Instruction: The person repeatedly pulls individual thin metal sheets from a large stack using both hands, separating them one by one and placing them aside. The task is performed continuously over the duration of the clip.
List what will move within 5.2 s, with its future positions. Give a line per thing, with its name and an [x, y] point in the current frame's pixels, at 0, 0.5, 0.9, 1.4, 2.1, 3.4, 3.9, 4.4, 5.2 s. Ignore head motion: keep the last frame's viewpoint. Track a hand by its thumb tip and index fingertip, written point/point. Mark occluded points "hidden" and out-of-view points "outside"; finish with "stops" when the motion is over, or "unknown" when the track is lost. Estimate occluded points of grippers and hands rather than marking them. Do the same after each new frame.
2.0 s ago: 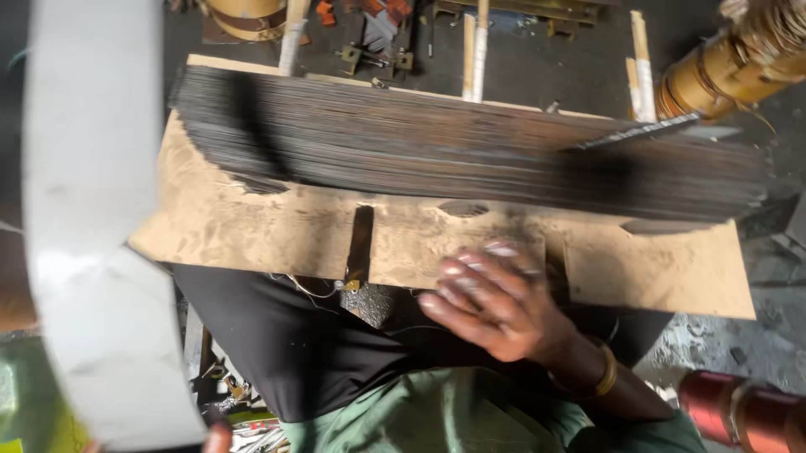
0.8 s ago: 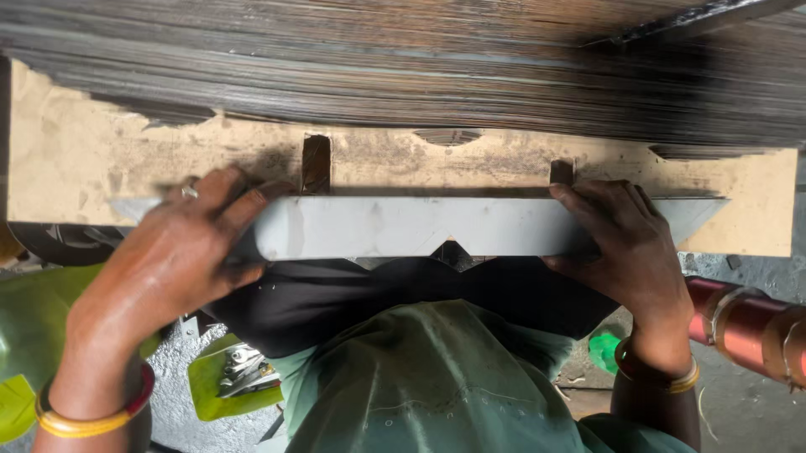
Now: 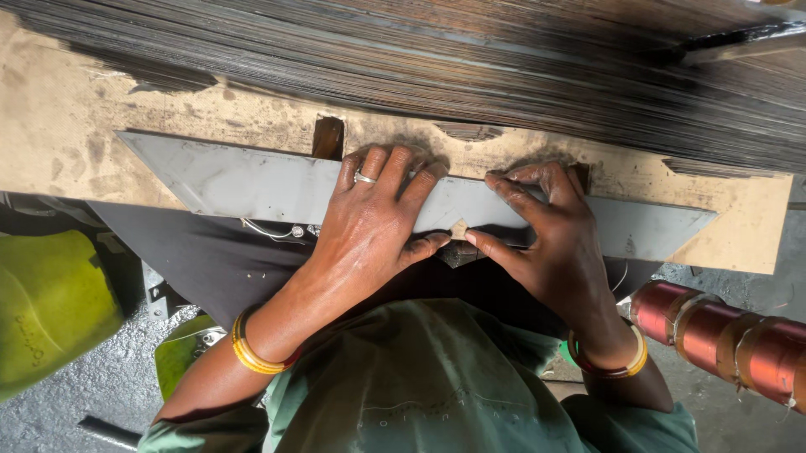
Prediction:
bundle of notched grey metal sheets: [435, 201] [429, 202] [437, 203] [437, 203] [433, 201] [459, 210] [452, 218] [443, 218] [462, 223]
left hand: [439, 241]/[436, 165] [442, 243]/[436, 164] [435, 239]/[433, 165] [437, 243]/[434, 170] [439, 247]/[435, 170] [415, 226]/[391, 167] [390, 241]/[365, 184] [387, 245]/[359, 184] [374, 240]/[358, 180]
right hand: [472, 238]/[489, 178] [478, 236]/[491, 177] [477, 236]/[491, 176] [477, 236]/[495, 173] [475, 245]/[492, 181] [621, 215]/[666, 171] [720, 232]/[731, 202] [700, 236]/[718, 201] [708, 245]/[731, 210]

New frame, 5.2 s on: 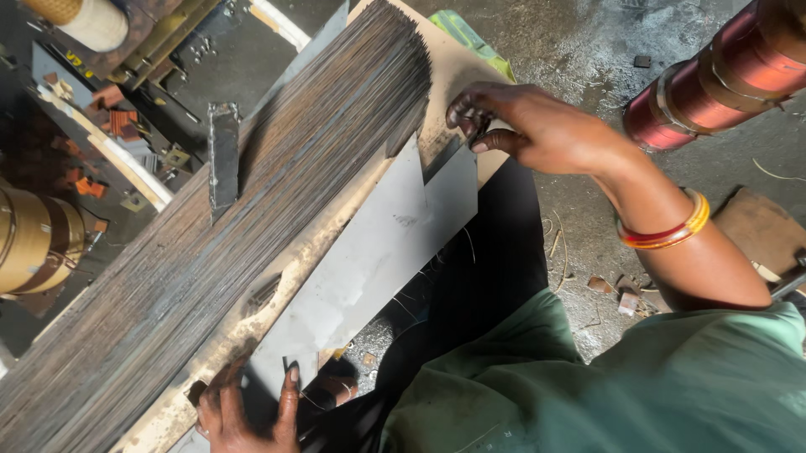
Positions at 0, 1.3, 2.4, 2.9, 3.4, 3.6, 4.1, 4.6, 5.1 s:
bundle of notched grey metal sheets: [296, 337] [287, 330] [303, 326] [304, 328] [331, 346] [341, 332] stops
thin grey metal sheet: hidden hidden hidden hidden [312, 338] [324, 316] [191, 437] [289, 299] [216, 397]
left hand: [296, 377]/[243, 360] [287, 357]/[233, 344] [311, 357]/[260, 324] [309, 366]/[254, 336] [289, 400]/[276, 387] [245, 429]/[229, 425] outside outside outside
right hand: [482, 149]/[460, 117] [487, 138]/[470, 146] [333, 334]/[299, 284] [324, 335]/[305, 297] [373, 308]/[368, 287] [366, 314]/[362, 293] [321, 324]/[320, 307] [341, 307]/[344, 292] [346, 303]/[348, 287]

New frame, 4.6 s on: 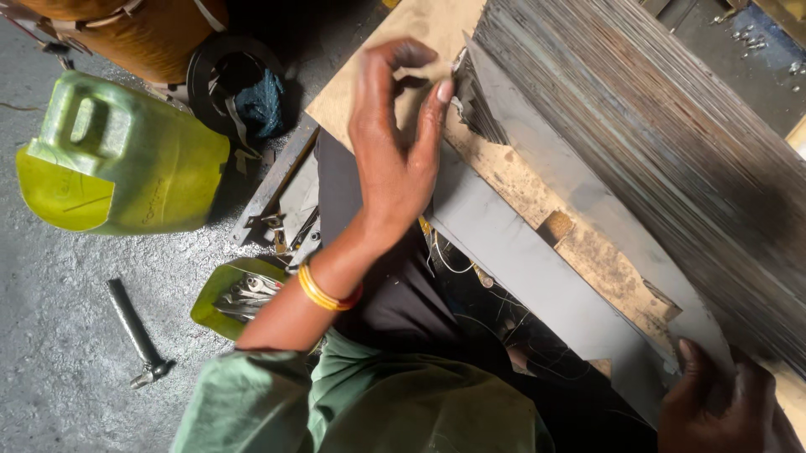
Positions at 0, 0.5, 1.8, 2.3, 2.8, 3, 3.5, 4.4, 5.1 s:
thin grey metal sheet: [674, 283] [685, 280] [682, 271] [695, 273] [740, 274] [752, 273] [757, 274] [760, 261] [750, 267]
knife with black taped handle: outside outside outside outside outside outside outside outside [783, 435]
left hand: [454, 74]/[437, 42] [461, 100]/[463, 73] [476, 88]/[469, 80] [473, 83]/[466, 74] [602, 196]/[631, 168] [676, 248]/[720, 239] [715, 253]/[756, 253] [707, 245]/[737, 240] [706, 256]/[736, 249]
right hand: [695, 352]/[723, 360] [702, 358]/[728, 363] [706, 352]/[724, 351] [715, 352]/[733, 338] [752, 296]/[782, 312] [772, 294]/[802, 311] outside [800, 422]/outside [753, 443]/outside

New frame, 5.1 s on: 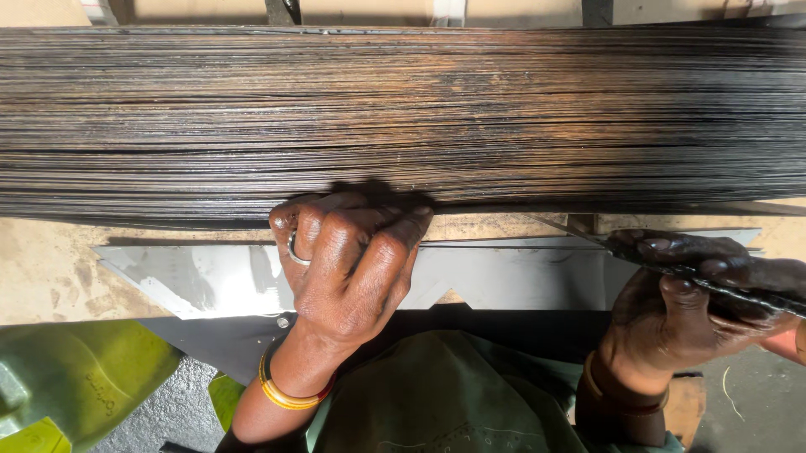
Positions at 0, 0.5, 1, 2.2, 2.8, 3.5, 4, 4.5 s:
thin grey metal sheet: [460, 209] [460, 215] [455, 219] [377, 221] [367, 248] [377, 251] [400, 239] [422, 212]
knife with black taped handle: [674, 273] [634, 288] [608, 298] [584, 151] stops
left hand: [422, 223]/[418, 218] [419, 222]/[414, 226] [417, 217]/[404, 246] [128, 262]/[118, 280] [104, 281]/[103, 299] [89, 269]/[115, 276] [129, 253]/[147, 270] [263, 236]/[271, 242]
right hand: [677, 270]/[781, 271] [688, 293]/[725, 302] [652, 299]/[664, 290] [641, 204]/[667, 186] [636, 240]/[623, 256] [646, 236]/[639, 250] [665, 214]/[650, 221] [599, 206]/[599, 210]

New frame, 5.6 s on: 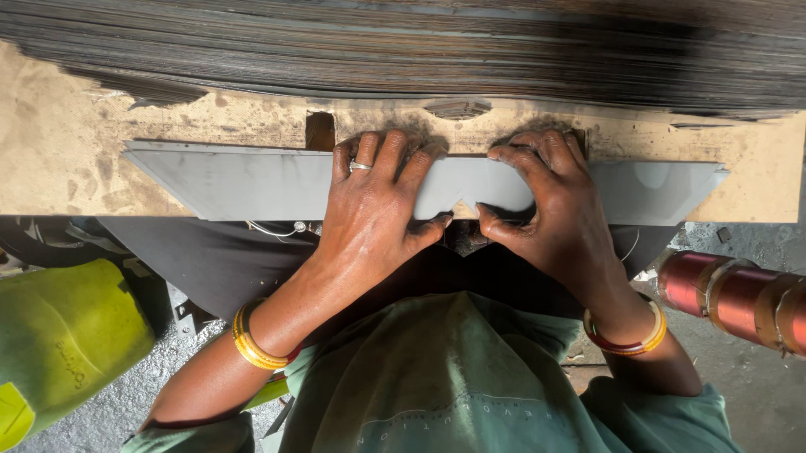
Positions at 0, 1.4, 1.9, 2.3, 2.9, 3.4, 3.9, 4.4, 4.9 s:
bundle of notched grey metal sheets: [447, 185] [446, 189] [442, 187] [442, 189] [440, 188] [446, 194] [444, 190] [439, 189] [423, 209]
left hand: [444, 223]/[430, 149] [441, 228]/[416, 154] [447, 231]/[416, 154] [447, 234]/[416, 158] [434, 237]/[418, 155] [444, 234]/[420, 155] [437, 233]/[407, 152] [425, 229]/[409, 147] [400, 216]/[420, 187]
right hand: [483, 210]/[496, 152] [477, 222]/[493, 154] [481, 220]/[492, 156] [471, 228]/[485, 163] [469, 224]/[482, 164] [478, 222]/[488, 165] [473, 222]/[483, 154] [463, 224]/[481, 151] [478, 212]/[499, 164]

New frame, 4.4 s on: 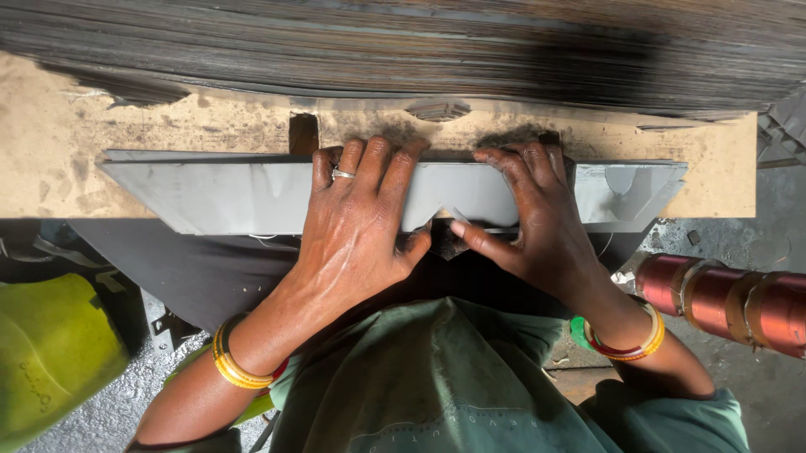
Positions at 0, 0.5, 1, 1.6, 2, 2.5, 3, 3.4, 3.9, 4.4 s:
bundle of notched grey metal sheets: [435, 194] [442, 211] stops
thin grey metal sheet: hidden [449, 171] [488, 199] [475, 174] [482, 190] [478, 157] [479, 158] [471, 151] [478, 147] [487, 122]
left hand: [422, 233]/[409, 151] [398, 220]/[419, 191] [345, 236]/[376, 201] [390, 218]/[406, 185] [373, 210]/[384, 178] [346, 194]/[349, 163] [370, 190]/[380, 150] [365, 183]/[380, 146] [366, 206]/[404, 146] [405, 151]/[453, 101]
right hand: [459, 228]/[479, 156] [474, 216]/[496, 169] [727, 217]/[795, 176] [651, 180]/[686, 151] [636, 181]/[714, 145] [720, 146]/[772, 123] [765, 128]/[770, 117] [754, 132]/[756, 125] [768, 132]/[765, 127] [766, 124]/[779, 134]

